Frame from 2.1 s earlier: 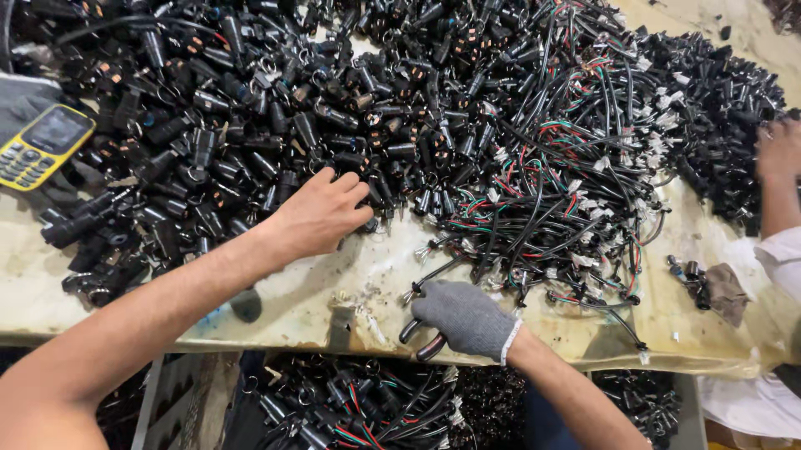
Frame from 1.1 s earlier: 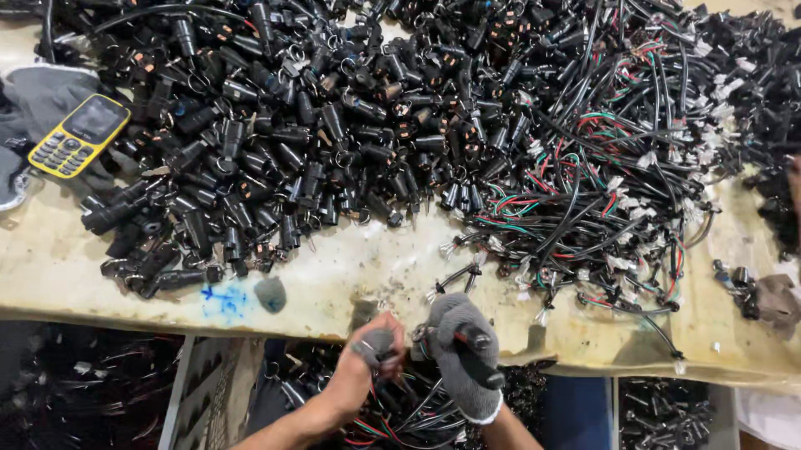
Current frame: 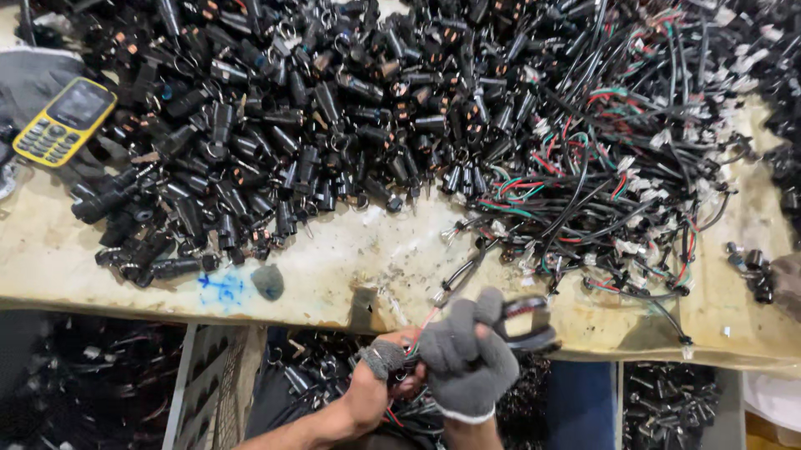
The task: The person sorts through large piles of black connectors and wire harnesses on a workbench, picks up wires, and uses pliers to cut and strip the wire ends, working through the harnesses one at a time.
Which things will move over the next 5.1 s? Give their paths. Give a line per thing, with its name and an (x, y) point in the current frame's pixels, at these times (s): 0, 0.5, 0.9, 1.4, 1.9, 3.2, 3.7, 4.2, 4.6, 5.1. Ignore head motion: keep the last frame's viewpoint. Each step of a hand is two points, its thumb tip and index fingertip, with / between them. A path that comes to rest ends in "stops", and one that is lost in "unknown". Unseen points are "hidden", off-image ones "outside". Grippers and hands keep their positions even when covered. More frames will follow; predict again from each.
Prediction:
pliers with black and red handles: (526, 325) (540, 289) (470, 280) (508, 236) (637, 241) (428, 311) (452, 376) (546, 335) (476, 311) (391, 267)
black ignition switch connector: hidden hidden hidden (377, 253) (379, 366) (368, 312) (380, 355) (388, 364) (387, 376) (358, 387)
black wire harness with red and green leads: (461, 278) (454, 347) hidden hidden hidden hidden hidden hidden hidden hidden
black wire harness with red and green leads: hidden hidden hidden hidden hidden hidden (448, 271) (449, 272) (420, 270) (425, 355)
left hand: (402, 341)/(427, 350) (379, 440)/(383, 419) (366, 213)/(383, 174) (363, 251)/(387, 232) (387, 377)/(406, 326) (365, 324)/(387, 317) (395, 380)/(375, 342) (379, 373)/(422, 367) (394, 341)/(418, 355) (347, 398)/(391, 360)
right hand: (484, 326)/(486, 327) (499, 258)/(511, 254) (478, 280)/(464, 255) (500, 233)/(507, 210) (616, 193)/(618, 183) (428, 296)/(415, 282) (410, 372)/(417, 365) (473, 371)/(482, 364) (441, 332)/(441, 330) (409, 257)/(409, 241)

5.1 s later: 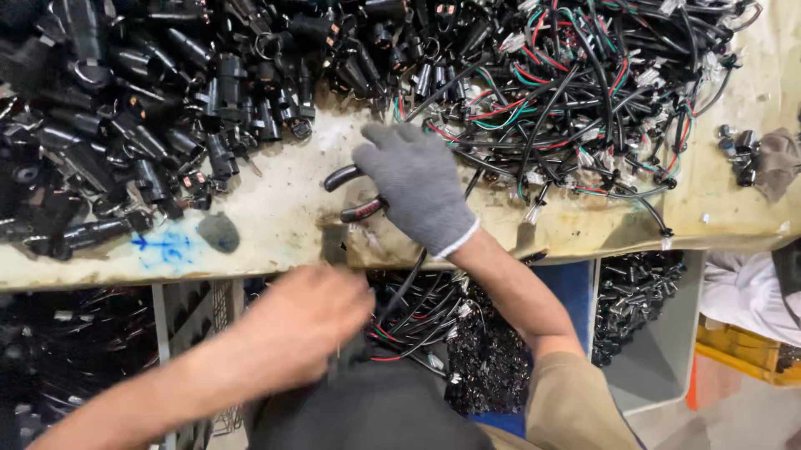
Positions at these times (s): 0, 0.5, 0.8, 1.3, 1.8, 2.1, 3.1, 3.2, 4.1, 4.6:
pliers with black and red handles: (357, 194) (443, 224) (473, 221) (492, 232) (482, 202) (394, 230) (490, 243) (466, 237) (464, 196) (569, 231)
black ignition switch connector: (336, 328) (299, 348) (299, 348) hidden hidden hidden hidden hidden hidden hidden
black ignition switch connector: hidden hidden (301, 48) (328, 301) (330, 284) (315, 275) (371, 317) (366, 322) (280, 320) (280, 320)
black ignition switch connector: hidden hidden hidden hidden hidden hidden hidden hidden (379, 92) (336, 298)
black wire harness with red and green leads: (403, 288) (381, 292) (381, 292) (381, 292) (381, 292) (381, 292) hidden hidden hidden hidden
black wire harness with red and green leads: hidden hidden hidden hidden hidden hidden (385, 204) (378, 207) (388, 302) hidden
black wire harness with red and green leads: hidden hidden hidden hidden hidden hidden hidden hidden (417, 230) (512, 187)
left hand: (327, 336)/(368, 294) (308, 101)/(311, 89) (323, 78)/(314, 35) (294, 284)/(347, 281) (330, 260)/(343, 274) (282, 325)/(333, 277) (377, 305)/(381, 305) (382, 311)/(384, 309) (332, 113)/(368, 77) (339, 322)/(357, 301)
right hand: (376, 179)/(374, 161) (440, 191)/(438, 178) (450, 181)/(457, 181) (445, 176)/(455, 188) (426, 181)/(439, 191) (409, 219)/(397, 202) (454, 279)/(445, 273) (434, 275)/(428, 271) (427, 217)/(425, 209) (406, 248)/(420, 209)

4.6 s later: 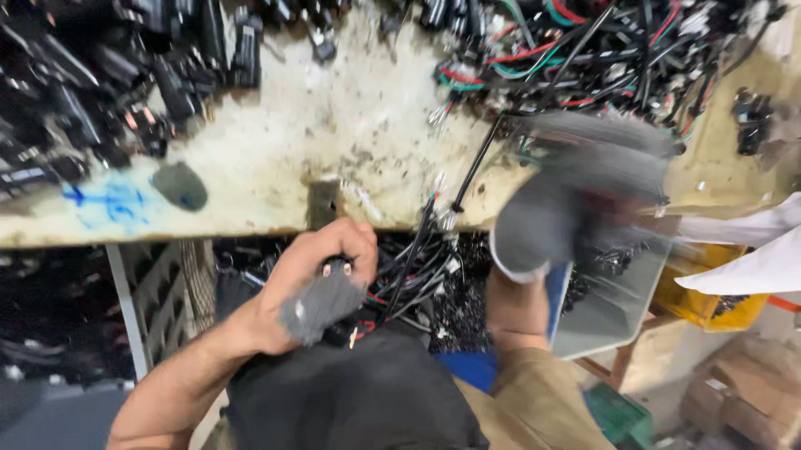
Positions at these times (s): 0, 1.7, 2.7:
pliers with black and red handles: (613, 212) (439, 97) (544, 234)
black wire harness with red and green leads: (538, 148) (419, 266) hidden
left hand: (347, 306)/(360, 274) outside (389, 275)/(375, 230)
right hand: (418, 216)/(438, 171) (439, 109)/(454, 77) (404, 242)/(413, 215)

